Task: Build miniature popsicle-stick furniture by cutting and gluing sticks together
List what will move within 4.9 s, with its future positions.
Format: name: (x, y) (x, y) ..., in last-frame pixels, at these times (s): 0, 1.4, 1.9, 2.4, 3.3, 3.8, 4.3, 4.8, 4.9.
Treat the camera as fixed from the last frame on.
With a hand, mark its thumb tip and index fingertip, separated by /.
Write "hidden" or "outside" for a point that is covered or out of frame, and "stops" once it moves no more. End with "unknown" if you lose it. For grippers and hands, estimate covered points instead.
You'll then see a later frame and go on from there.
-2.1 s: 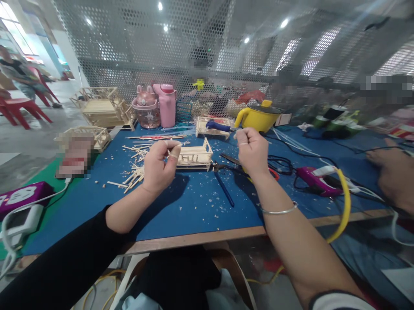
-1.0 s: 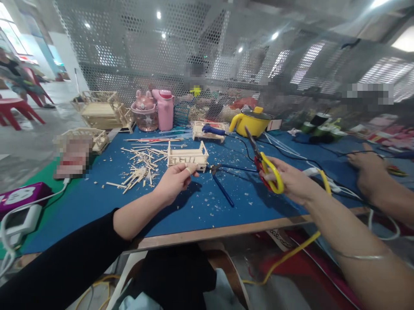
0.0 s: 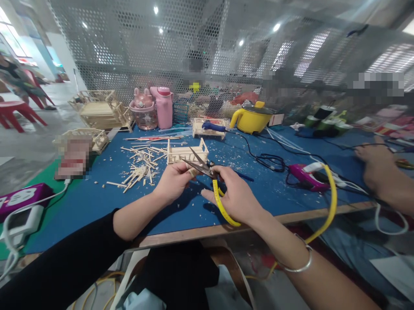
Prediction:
scissors with yellow and red handles: (213, 178) (215, 180) (215, 180) (215, 181) (216, 182) (252, 167) (237, 162) stops
small wooden stick piece: (196, 171) hidden hidden hidden hidden (210, 187) (203, 186) (205, 190) (206, 190)
left hand: (205, 170)/(200, 175) (207, 172)/(204, 179) (204, 172)/(207, 178) (208, 175)/(206, 183) (206, 176)/(208, 184) (209, 188)/(208, 194) (203, 187)/(202, 194) (199, 192)/(204, 196) (199, 192)/(204, 197)
right hand: (201, 192)/(209, 174) (202, 194)/(208, 173) (202, 198)/(208, 172) (202, 201)/(208, 172) (201, 201)/(208, 174) (236, 170)/(251, 162) (205, 158)/(192, 141) (195, 157)/(187, 141) (194, 157)/(186, 140)

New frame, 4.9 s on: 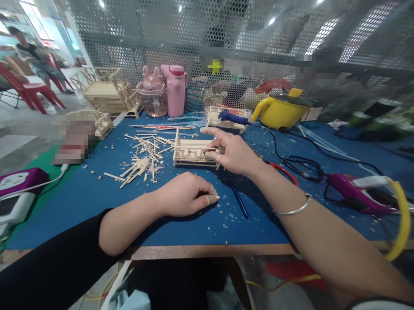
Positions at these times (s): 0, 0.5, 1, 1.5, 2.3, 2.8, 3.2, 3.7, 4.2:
small wooden stick piece: (218, 197) (218, 198) (218, 188) (213, 178) (206, 155) (205, 155) hidden hidden hidden
left hand: (210, 199)/(215, 205) (211, 200)/(217, 206) (218, 189)/(216, 198) (217, 180)/(211, 190) (202, 158)/(215, 121) (206, 155)/(215, 125) (200, 155)/(215, 126) stops
right hand: (207, 154)/(198, 131) (207, 153)/(196, 133) (227, 147)/(221, 136) (216, 178)/(216, 181) (209, 154)/(210, 158) (207, 155)/(207, 157) (221, 155)/(212, 141) (208, 156)/(200, 139) (209, 155)/(202, 136)

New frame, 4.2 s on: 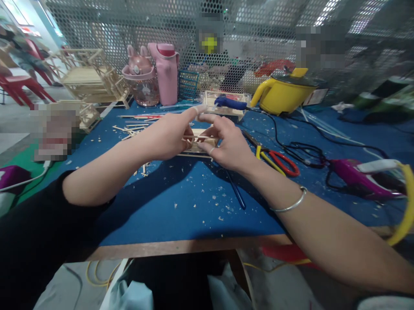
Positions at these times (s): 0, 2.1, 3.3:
blue hot glue gun: (230, 102) hidden (255, 155)
miniature stick bed with plain rails: (223, 107) hidden (209, 113)
left hand: (190, 143)/(207, 110) (167, 135)/(175, 133) (173, 143)/(179, 138)

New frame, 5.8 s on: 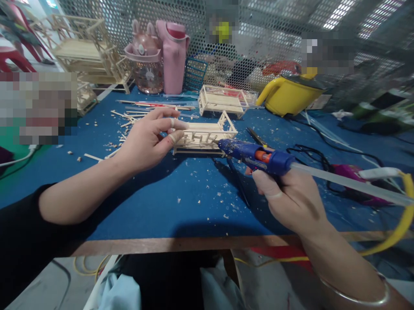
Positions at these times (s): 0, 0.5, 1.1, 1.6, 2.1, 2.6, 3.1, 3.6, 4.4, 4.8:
blue hot glue gun: (259, 158) (259, 157) (252, 158) (241, 167) (232, 171) (226, 175) (224, 177) (224, 178) (244, 202) (344, 161)
left hand: (180, 133)/(187, 129) (180, 133)/(185, 131) (185, 149)/(201, 114) (186, 150)/(209, 112) (202, 128)/(232, 91) (210, 116)/(238, 86) (214, 130)/(237, 100) (218, 132)/(236, 110) (220, 127)/(234, 99) (196, 64)/(188, 59)
right hand: (251, 168)/(242, 158) (253, 169)/(246, 174) (245, 169)/(238, 155) (235, 179)/(235, 150) (238, 180)/(230, 154) (237, 184)/(228, 158) (239, 183)/(229, 159) (238, 184)/(227, 159) (265, 206)/(248, 178) (316, 171)/(306, 158)

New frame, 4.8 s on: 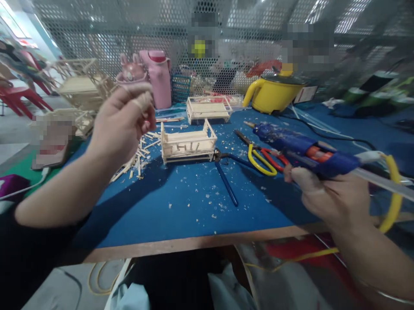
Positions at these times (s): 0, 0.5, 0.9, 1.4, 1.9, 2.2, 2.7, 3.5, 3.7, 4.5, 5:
miniature stick bed with patterned rail: (188, 145) (188, 145) (188, 145) (188, 145) (188, 145) (188, 145) (188, 145) (194, 145) (192, 142) (203, 143) (200, 144)
blue hot glue gun: (304, 153) (280, 135) (272, 131) (254, 103) (212, 106) (217, 107) stops
small wooden stick piece: hidden hidden hidden hidden hidden (181, 161) (189, 170) (211, 145) (213, 140) (194, 151) (192, 153)
left hand: (159, 96)/(155, 91) (155, 115)/(161, 111) (159, 121)/(169, 125) (168, 136)/(176, 139) (184, 151)/(188, 158) (181, 152)/(184, 174) (187, 167)/(177, 169) (182, 150)/(191, 136) (176, 145)/(187, 144) (199, 161)/(196, 143) (197, 154)/(190, 142)
right hand: (279, 165)/(276, 154) (291, 140)/(261, 157) (287, 130)/(255, 155) (246, 115)/(244, 106) (214, 108)/(212, 100) (205, 122)/(202, 121) (190, 172)/(190, 162) (210, 145)/(210, 144) (213, 143)/(212, 140) (198, 154)/(195, 148) (196, 157)/(191, 149)

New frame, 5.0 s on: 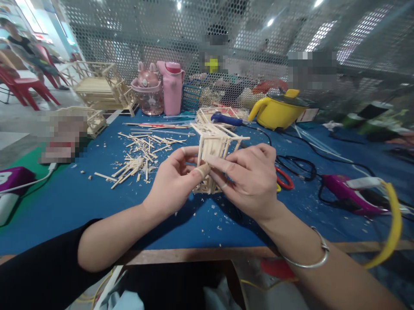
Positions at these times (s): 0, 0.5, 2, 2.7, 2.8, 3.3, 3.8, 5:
miniature stick bed with patterned rail: (213, 155) (213, 155) (212, 157) (211, 157) (212, 157) (214, 155) (214, 154) (187, 159)
left hand: (213, 166)/(205, 152) (213, 167)/(197, 145) (212, 172)/(202, 149) (199, 180)/(200, 149) (199, 181)/(200, 147) (203, 173)/(196, 142) (200, 150)/(192, 121) (139, 124)/(136, 115)
right hand: (210, 167)/(206, 159) (210, 168)/(207, 157) (208, 173)/(208, 161) (208, 174)/(209, 167) (207, 174)/(208, 166) (213, 176)/(219, 151) (262, 139)/(256, 117) (262, 132)/(251, 125)

